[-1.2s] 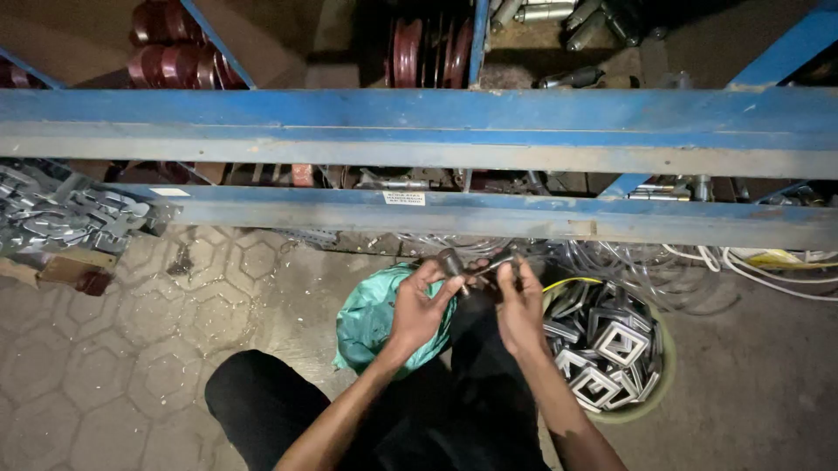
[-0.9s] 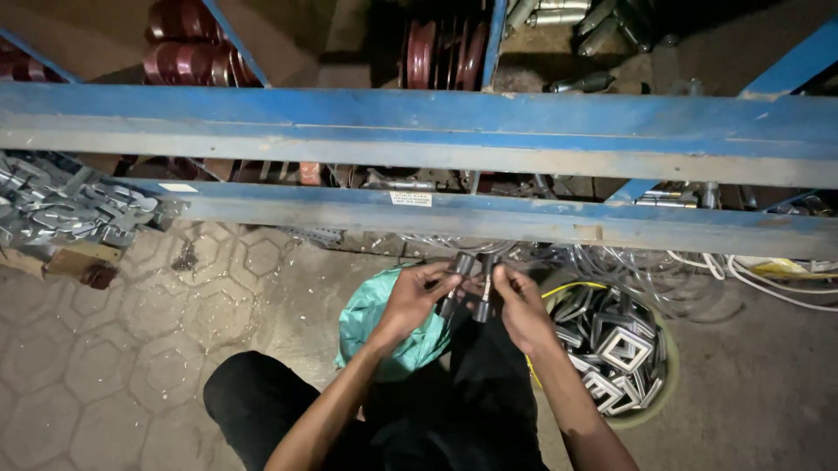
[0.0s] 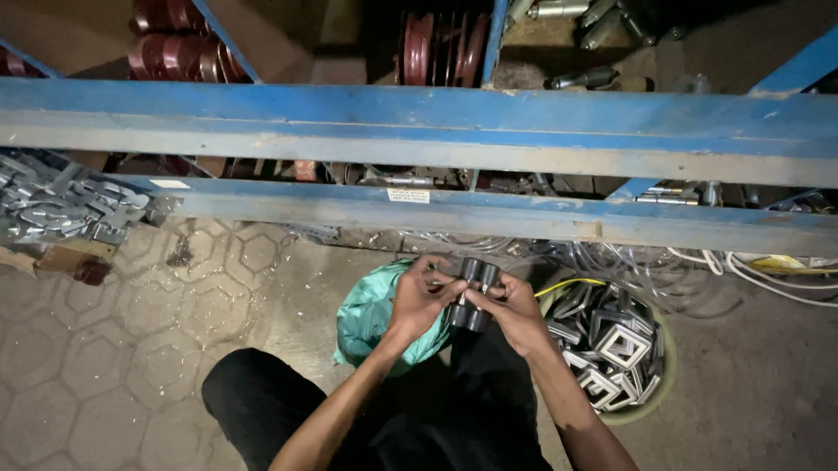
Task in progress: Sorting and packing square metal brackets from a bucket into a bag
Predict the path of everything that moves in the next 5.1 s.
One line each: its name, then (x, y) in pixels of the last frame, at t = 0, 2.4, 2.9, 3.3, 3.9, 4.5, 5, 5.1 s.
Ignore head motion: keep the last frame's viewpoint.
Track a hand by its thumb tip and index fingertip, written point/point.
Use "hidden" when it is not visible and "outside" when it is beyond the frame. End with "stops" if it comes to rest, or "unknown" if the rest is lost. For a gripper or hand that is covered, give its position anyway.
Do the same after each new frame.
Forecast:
green plastic bag: (380, 315) (380, 315) (380, 315) (407, 304) (382, 300) (379, 281) (380, 297) (387, 287)
left hand: (464, 286)/(449, 267) (399, 372)/(400, 380) (389, 378)/(395, 385) (387, 323)/(382, 330) (412, 303)/(410, 300) (383, 292)/(364, 277) (395, 304)/(395, 301) (371, 286)/(370, 287)
right hand: (469, 295)/(475, 277) outside outside outside (409, 298)/(396, 295) (411, 292)/(396, 259) (399, 266)/(396, 259) (411, 263)/(405, 253)

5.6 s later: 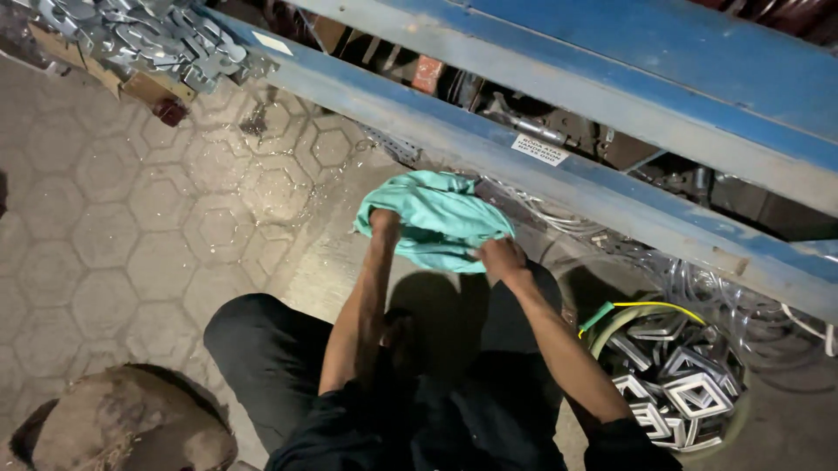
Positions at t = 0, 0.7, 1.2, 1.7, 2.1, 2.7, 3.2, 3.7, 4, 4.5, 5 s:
stack of square metal brackets: hidden hidden hidden (746, 445) (750, 462) (719, 407) (690, 394) (702, 381) (654, 353) (761, 386) (742, 377)
square metal bracket: (648, 420) (648, 420) (648, 420) (648, 420) (632, 390) (668, 390) hidden hidden hidden hidden hidden
square metal bracket: hidden hidden hidden hidden hidden hidden hidden (661, 326) (648, 347) hidden hidden
left hand: (414, 218)/(408, 215) (465, 241)/(461, 248) (633, 361)/(641, 349) (635, 407)/(652, 393) (629, 381)/(638, 367) (657, 386)/(666, 367) (663, 351)/(674, 336) (657, 304)/(658, 299) (650, 327)/(644, 322) (673, 363)/(668, 349) (697, 339)/(681, 325)
right hand: (473, 254)/(484, 253) (526, 303)/(520, 294) (713, 408)/(770, 425) (742, 440)/(781, 447) (734, 459)/(784, 458) (652, 404)/(719, 399) (691, 408)/(717, 390) (718, 398)/(728, 381) (671, 366)/(681, 342) (766, 390)/(780, 376) (718, 378)/(763, 355)

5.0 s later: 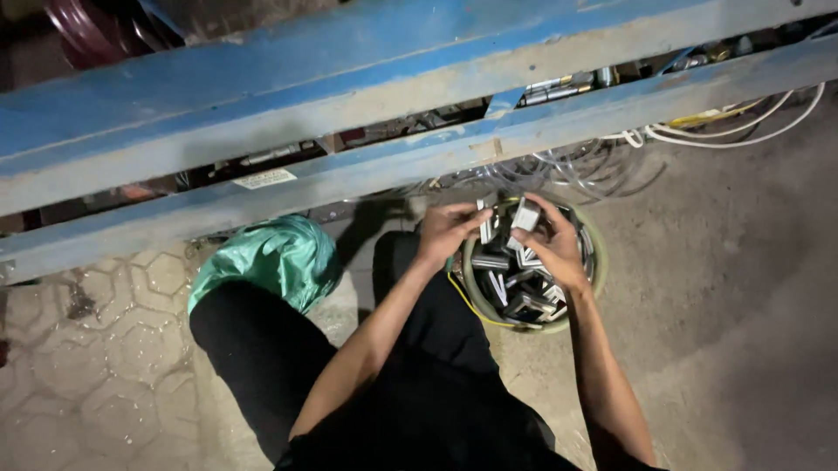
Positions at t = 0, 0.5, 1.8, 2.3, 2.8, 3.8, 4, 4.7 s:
stack of square metal brackets: (524, 222) (504, 230) (463, 245) (489, 224) (477, 228) (498, 234) stops
left hand: (488, 218)/(480, 214) (499, 224)/(495, 214) (357, 228)/(358, 222) (456, 243)/(458, 229) (465, 249)/(461, 232) (495, 232)/(484, 222) (493, 227)/(483, 220) (488, 228)/(482, 221)
right hand: (510, 237)/(525, 197) (487, 240)/(500, 204) (461, 268)/(448, 224) (484, 249)/(484, 204) (478, 256)/(476, 215) (560, 219)/(578, 196) (553, 220)/(577, 176) (501, 255)/(497, 207)

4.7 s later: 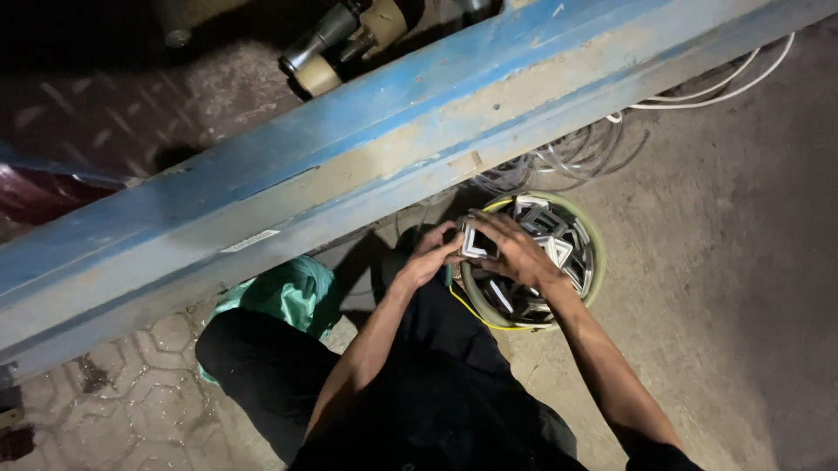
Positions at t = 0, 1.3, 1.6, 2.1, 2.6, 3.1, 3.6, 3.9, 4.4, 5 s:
stack of square metal brackets: (477, 239) (478, 239) (477, 235) (464, 236) (466, 247) (460, 240) (466, 250) (467, 253) (468, 253) (474, 244)
square metal bracket: hidden (532, 256) (550, 242) (491, 252) (470, 246) hidden hidden hidden hidden hidden
square metal bracket: hidden hidden hidden hidden hidden (539, 260) (526, 248) (470, 253) hidden hidden
left hand: (464, 234)/(459, 225) (479, 248)/(457, 229) (468, 242)/(455, 228) (466, 240)/(457, 225) (445, 231)/(457, 229) (466, 236)/(443, 230) (461, 238)/(452, 232) (455, 235)/(458, 236) (470, 249)/(442, 241) (472, 249)/(458, 236)
right hand: (479, 268)/(466, 220) (534, 260)/(538, 242) (560, 244)/(571, 231) (499, 245)/(508, 229) (468, 253)/(484, 234) (537, 277)/(544, 235) (518, 281)/(539, 226) (473, 285)/(471, 234) (475, 286)/(474, 235) (529, 261)/(538, 236)

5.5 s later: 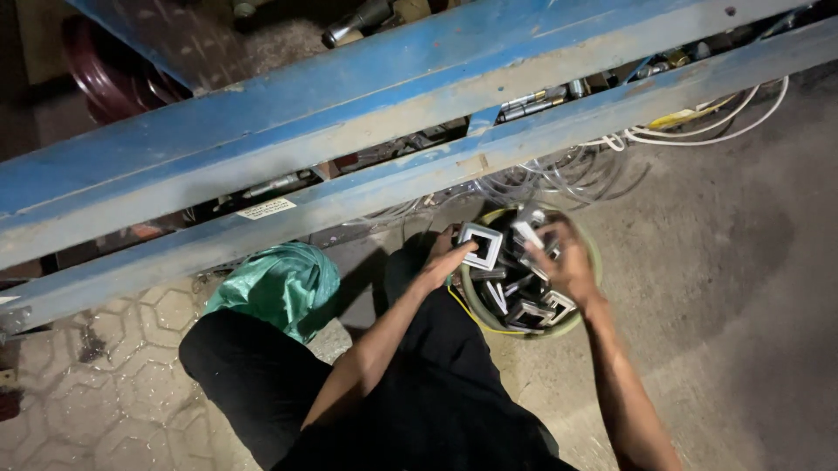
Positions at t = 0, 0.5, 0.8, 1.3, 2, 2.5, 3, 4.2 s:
stack of square metal brackets: (479, 246) (474, 248) (467, 249) (471, 258) (463, 248) (466, 243) (446, 247) (317, 299)
square metal bracket: (528, 235) (480, 244) (473, 248) hidden hidden hidden hidden hidden
left hand: (478, 243)/(468, 231) (469, 243)/(474, 244) (452, 224)/(467, 235) (478, 242)/(476, 250) (473, 253)/(467, 248) (462, 242)/(462, 239) (452, 245)/(426, 237) (310, 291)/(298, 295)
right hand: (525, 249)/(536, 237) (479, 277)/(490, 225) (475, 281)/(477, 228) (470, 285)/(483, 236) (457, 274)/(471, 234) (480, 219)/(483, 219) (456, 223)/(458, 222) (390, 264)/(386, 260)

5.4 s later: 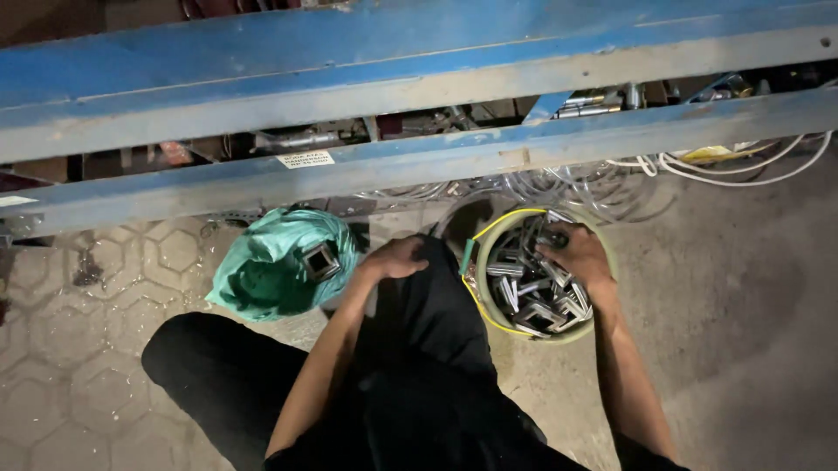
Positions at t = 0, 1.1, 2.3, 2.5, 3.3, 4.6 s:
small stack of square metal brackets: hidden hidden (533, 229) (423, 236) (315, 254) (303, 253)
left hand: (429, 264)/(421, 244) (311, 262)/(303, 258) (376, 243)/(343, 235) (407, 236)/(406, 228) (304, 254)/(298, 259) (381, 254)/(380, 248)
right hand: (539, 254)/(551, 236) (488, 244)/(488, 216) (523, 254)/(542, 210) (435, 263)/(433, 212) (490, 265)/(481, 233) (484, 264)/(481, 245)

